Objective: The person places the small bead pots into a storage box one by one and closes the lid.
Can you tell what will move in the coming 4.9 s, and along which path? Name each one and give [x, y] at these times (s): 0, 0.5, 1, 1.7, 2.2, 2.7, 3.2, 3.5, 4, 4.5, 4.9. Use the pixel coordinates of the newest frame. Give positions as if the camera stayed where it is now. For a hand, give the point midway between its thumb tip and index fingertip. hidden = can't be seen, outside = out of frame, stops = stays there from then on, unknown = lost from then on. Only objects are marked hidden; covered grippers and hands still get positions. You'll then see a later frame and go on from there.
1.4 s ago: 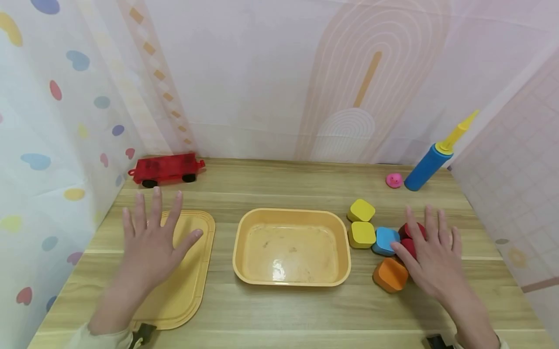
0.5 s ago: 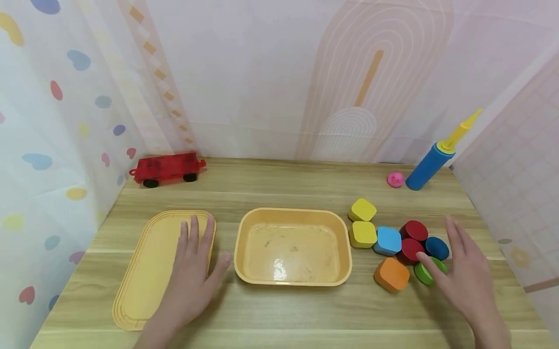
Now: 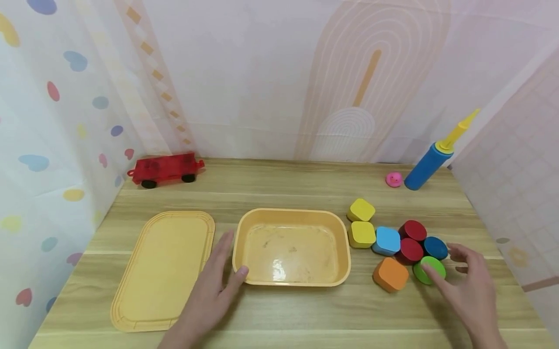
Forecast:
green round bead pot: [429, 270] [429, 271] [430, 271] [436, 273] [436, 263] [422, 248] [383, 235] [361, 235] [327, 233] [298, 231] [283, 233]
left hand: [226, 246] [226, 248] [229, 251] [232, 251] [232, 252] [232, 252] [231, 252] [231, 252] [237, 257] stops
right hand: [420, 253] [419, 264] [415, 268] [423, 267] [422, 260] [410, 245] [369, 234] [348, 232] [315, 232] [285, 232] [269, 234]

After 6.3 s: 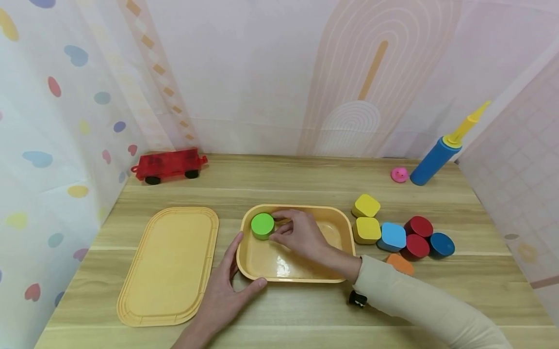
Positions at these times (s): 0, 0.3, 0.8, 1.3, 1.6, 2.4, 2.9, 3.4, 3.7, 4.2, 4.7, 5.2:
right hand: [258, 227] [258, 228] [262, 229] [271, 236] [283, 237] [353, 234] [402, 229] [441, 230] [441, 232] [429, 237] stops

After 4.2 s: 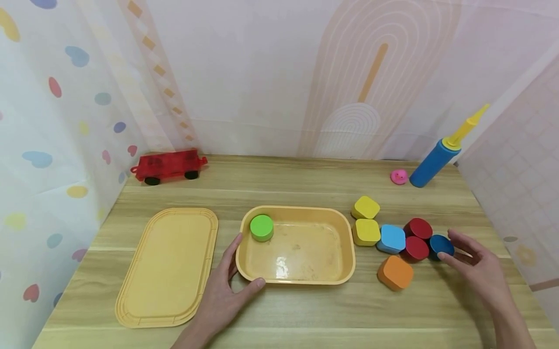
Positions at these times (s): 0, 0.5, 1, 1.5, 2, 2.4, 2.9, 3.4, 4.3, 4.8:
dark blue round bead pot: [441, 247] [441, 247] [444, 248] [457, 243] [453, 239] [433, 240] [403, 236] [371, 233] [312, 239] [299, 240]
right hand: [428, 239] [424, 242] [427, 243] [441, 239] [438, 234] [419, 235] [390, 231] [358, 229] [297, 238] [284, 239]

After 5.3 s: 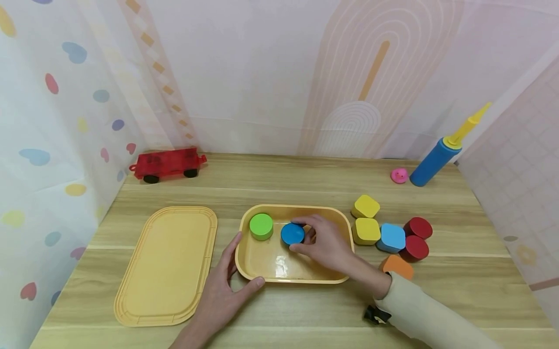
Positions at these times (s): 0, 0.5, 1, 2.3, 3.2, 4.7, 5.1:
dark blue round bead pot: [293, 236] [290, 231] [284, 226] stops
right hand: [278, 234] [278, 230] [279, 227] [304, 226] [370, 225] [401, 239] [402, 242]

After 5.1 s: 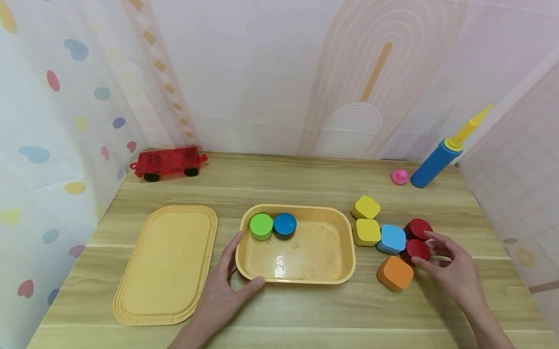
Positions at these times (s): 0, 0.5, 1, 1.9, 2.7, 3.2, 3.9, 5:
red round bead pot: [416, 252] [419, 256] [419, 255] [427, 246] [375, 234] [338, 231] [313, 229] [307, 226]
right hand: [402, 243] [403, 251] [404, 251] [413, 241] [360, 229] [324, 229] [298, 230] [293, 226]

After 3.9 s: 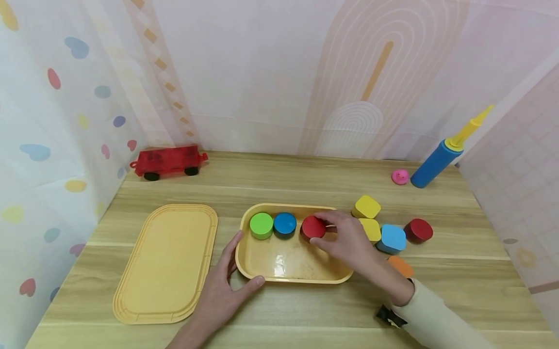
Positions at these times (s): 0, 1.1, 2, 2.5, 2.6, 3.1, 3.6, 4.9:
right hand: [298, 229] [293, 226] [314, 223] [346, 222] [354, 223] [388, 221] [402, 218] [404, 228]

